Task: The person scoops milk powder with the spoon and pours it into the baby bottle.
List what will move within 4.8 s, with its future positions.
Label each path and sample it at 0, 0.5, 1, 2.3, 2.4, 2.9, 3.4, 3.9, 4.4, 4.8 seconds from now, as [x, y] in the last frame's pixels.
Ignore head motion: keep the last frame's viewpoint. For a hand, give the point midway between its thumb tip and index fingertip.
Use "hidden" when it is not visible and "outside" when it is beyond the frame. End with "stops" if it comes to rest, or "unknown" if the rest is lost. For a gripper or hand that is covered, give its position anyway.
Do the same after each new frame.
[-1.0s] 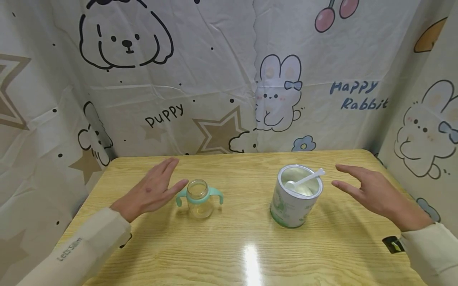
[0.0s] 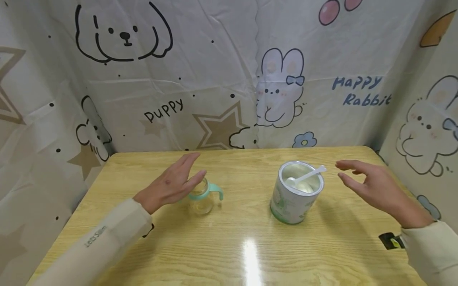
left hand: [203, 161] [213, 160] [227, 164] [249, 171] [251, 172] [261, 174] [268, 177] [278, 178] [287, 180] [286, 180]
right hand: [334, 170] [334, 167] [332, 165] [323, 164] [323, 164] [322, 166] stops

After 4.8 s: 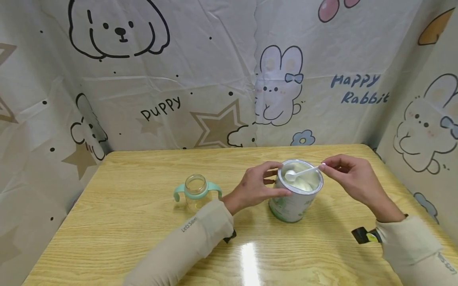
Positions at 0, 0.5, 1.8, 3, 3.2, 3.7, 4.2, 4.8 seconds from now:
white plastic measuring spoon: [304, 172] [304, 175] [307, 183] [306, 180] [306, 178] [304, 176] [305, 175] [307, 173]
right hand: [319, 167] [317, 170] [313, 175] [315, 169] [316, 168] [319, 165] [323, 163] [325, 164]

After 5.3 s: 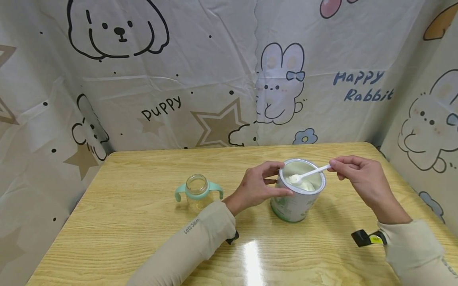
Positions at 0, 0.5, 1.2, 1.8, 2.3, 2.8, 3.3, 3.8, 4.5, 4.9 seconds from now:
white plastic measuring spoon: [309, 173] [309, 173] [311, 168] [311, 163] [310, 160] [303, 157] [293, 155] [282, 153] [272, 153] [267, 154]
left hand: [287, 178] [286, 178] [284, 175] [274, 174] [265, 172] [255, 170] [246, 169] [237, 169] [222, 167] [214, 169]
right hand: [329, 162] [328, 162] [330, 160] [330, 154] [329, 151] [322, 148] [312, 146] [300, 143] [291, 143] [286, 143]

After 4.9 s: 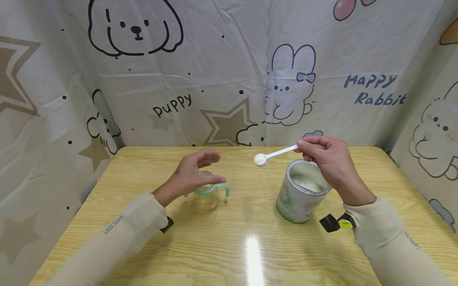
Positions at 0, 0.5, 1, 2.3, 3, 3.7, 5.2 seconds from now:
white plastic measuring spoon: [276, 153] [273, 154] [271, 155] [255, 159] [239, 163] [231, 164] [223, 173]
left hand: [222, 167] [213, 172] [210, 179] [217, 182] stops
right hand: [295, 144] [293, 144] [290, 145] [275, 149] [259, 152] [250, 153] [239, 167]

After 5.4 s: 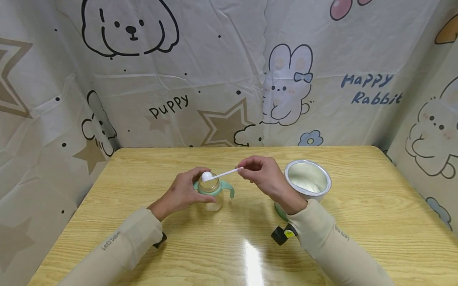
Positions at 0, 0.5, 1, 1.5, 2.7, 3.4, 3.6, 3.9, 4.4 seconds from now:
white plastic measuring spoon: [220, 175] [221, 174] [221, 173] [222, 172] [234, 165] [248, 163] [251, 161] [256, 161] [266, 159]
left hand: [214, 184] [214, 184] [214, 185] [214, 183] [217, 177] [226, 175] [228, 174] [232, 172] [238, 172]
right hand: [238, 169] [238, 170] [238, 167] [240, 164] [254, 155] [267, 153] [271, 152] [275, 151] [287, 151]

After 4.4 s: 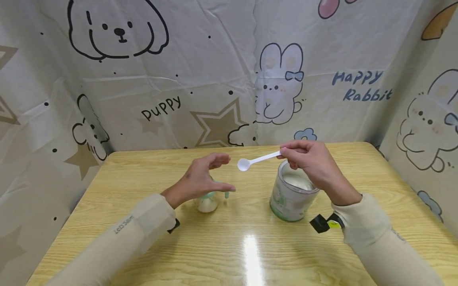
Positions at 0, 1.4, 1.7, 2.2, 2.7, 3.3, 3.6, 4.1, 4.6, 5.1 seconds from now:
white plastic measuring spoon: [259, 159] [295, 158] [301, 159] [308, 162] [310, 169] [303, 171] [301, 173] [300, 176] [302, 182] [304, 175]
left hand: [232, 172] [260, 174] [266, 175] [274, 177] [280, 177] [287, 178] stops
right hand: [279, 150] [313, 149] [319, 150] [325, 151] [324, 156] [315, 161] [313, 164] [310, 169] [306, 170] [315, 162]

